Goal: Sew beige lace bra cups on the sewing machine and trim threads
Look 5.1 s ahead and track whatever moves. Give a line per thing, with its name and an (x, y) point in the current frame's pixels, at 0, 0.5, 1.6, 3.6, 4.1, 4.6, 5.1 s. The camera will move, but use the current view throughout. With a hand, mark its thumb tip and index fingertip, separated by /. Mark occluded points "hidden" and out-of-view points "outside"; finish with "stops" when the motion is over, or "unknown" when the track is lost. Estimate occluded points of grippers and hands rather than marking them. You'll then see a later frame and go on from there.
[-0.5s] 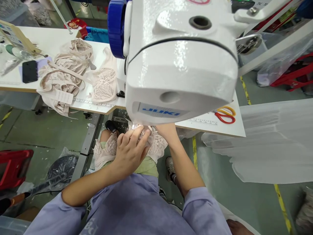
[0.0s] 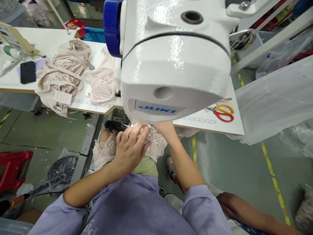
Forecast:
beige lace bra: (152, 139) (152, 139) (144, 140) (144, 162) (145, 155) (142, 154) (147, 153)
left hand: (144, 143)/(147, 129) (144, 142)/(147, 129) (130, 129)/(131, 127) (159, 187)/(152, 190) (163, 188)/(160, 181) (120, 163)/(114, 167) (116, 140)/(120, 137)
right hand: (148, 112)/(146, 107) (147, 112)/(145, 109) (147, 109)/(146, 109) (183, 172)/(182, 167) (183, 160)/(186, 162) unknown

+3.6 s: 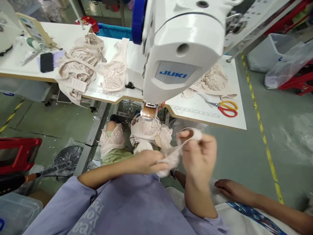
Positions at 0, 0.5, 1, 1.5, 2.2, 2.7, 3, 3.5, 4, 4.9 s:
beige lace bra: (152, 138) (151, 139) (149, 138) (153, 136) (155, 131) (155, 129) (156, 128) (157, 130) (156, 130) (152, 134)
left hand: (164, 161)/(157, 165) (166, 167)/(164, 163) (128, 143)/(122, 148) (126, 123)/(129, 122) (146, 138)/(144, 142) (142, 139)/(144, 140) (143, 139)/(145, 140) (141, 138)/(139, 141) (146, 134)/(144, 137) (149, 134)/(149, 134)

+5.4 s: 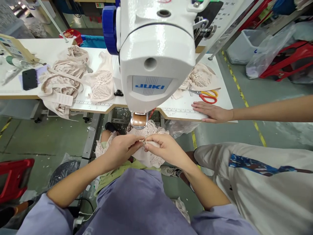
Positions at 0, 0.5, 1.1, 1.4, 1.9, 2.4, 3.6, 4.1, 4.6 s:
beige lace bra: (148, 144) (149, 148) (146, 139) (144, 142) (142, 140) (150, 136) (152, 135) (151, 134) (147, 135)
left hand: (141, 142)/(144, 141) (140, 134)/(136, 138) (126, 125)/(137, 122) (126, 128)/(135, 122) (126, 126)/(137, 123) (132, 128)/(138, 119) (132, 127)/(139, 118) (131, 126)/(137, 120) (132, 125)/(131, 123)
right hand: (146, 145)/(145, 150) (145, 133)/(144, 136) (144, 119)/(149, 125) (143, 123)/(140, 118) (145, 126)/(148, 115) (148, 119)/(148, 122) (148, 116)/(148, 118) unknown

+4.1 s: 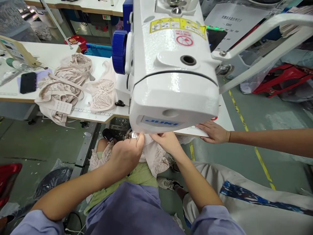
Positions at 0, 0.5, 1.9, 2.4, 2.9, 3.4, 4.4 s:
beige lace bra: (153, 154) (149, 155) (141, 163) (143, 156) (143, 159) (141, 159) (136, 164)
scissors with red and yellow handles: (214, 117) (214, 117) (214, 117) (214, 117) (214, 117) (204, 113) (161, 188)
left hand: (132, 144)/(138, 137) (134, 143)/(132, 139) (122, 159)/(125, 160) (125, 154)/(123, 161) (125, 158)/(124, 164) (121, 156)/(122, 159) (119, 156)/(121, 161)

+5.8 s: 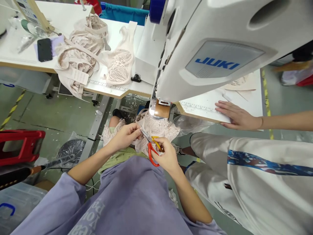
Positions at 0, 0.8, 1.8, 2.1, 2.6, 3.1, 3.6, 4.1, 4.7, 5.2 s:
beige lace bra: (156, 131) (157, 134) (169, 133) (169, 128) (169, 128) (170, 126) (167, 125) (166, 127) (169, 129) (163, 131)
scissors with red and yellow handles: (153, 145) (186, 125) (206, 98) stops
left hand: (144, 129)/(141, 136) (137, 125)/(138, 123) (165, 120)/(161, 131) (160, 117)/(160, 115) (158, 112)/(158, 109) (158, 112)/(159, 108) (156, 112)/(156, 109) (153, 110)/(156, 110) (160, 111)/(160, 113) (156, 114)/(158, 114)
right hand: (151, 149)/(153, 141) (186, 128)/(188, 123) (174, 116)/(174, 120) (172, 100)/(172, 101) (167, 98)/(165, 96) (167, 98)/(166, 101) (166, 98)/(166, 100) (169, 97)/(167, 99) (172, 100)/(169, 99) (176, 103)/(168, 107)

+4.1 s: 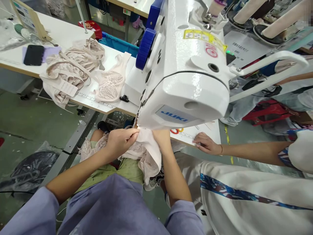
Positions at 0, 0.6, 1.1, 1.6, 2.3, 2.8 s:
beige lace bra: (146, 150) (149, 153) (143, 154) (141, 158) (140, 170) (136, 157)
left hand: (136, 133)/(139, 132) (141, 135)/(142, 136) (138, 138)/(140, 137) (134, 164)/(131, 164) (129, 187)/(132, 184) (125, 201)/(117, 196)
right hand: (151, 122)/(150, 123) (154, 125)/(151, 124) (156, 128)/(150, 130) (134, 181)/(130, 182) (139, 198)/(135, 191) (136, 168)/(136, 157)

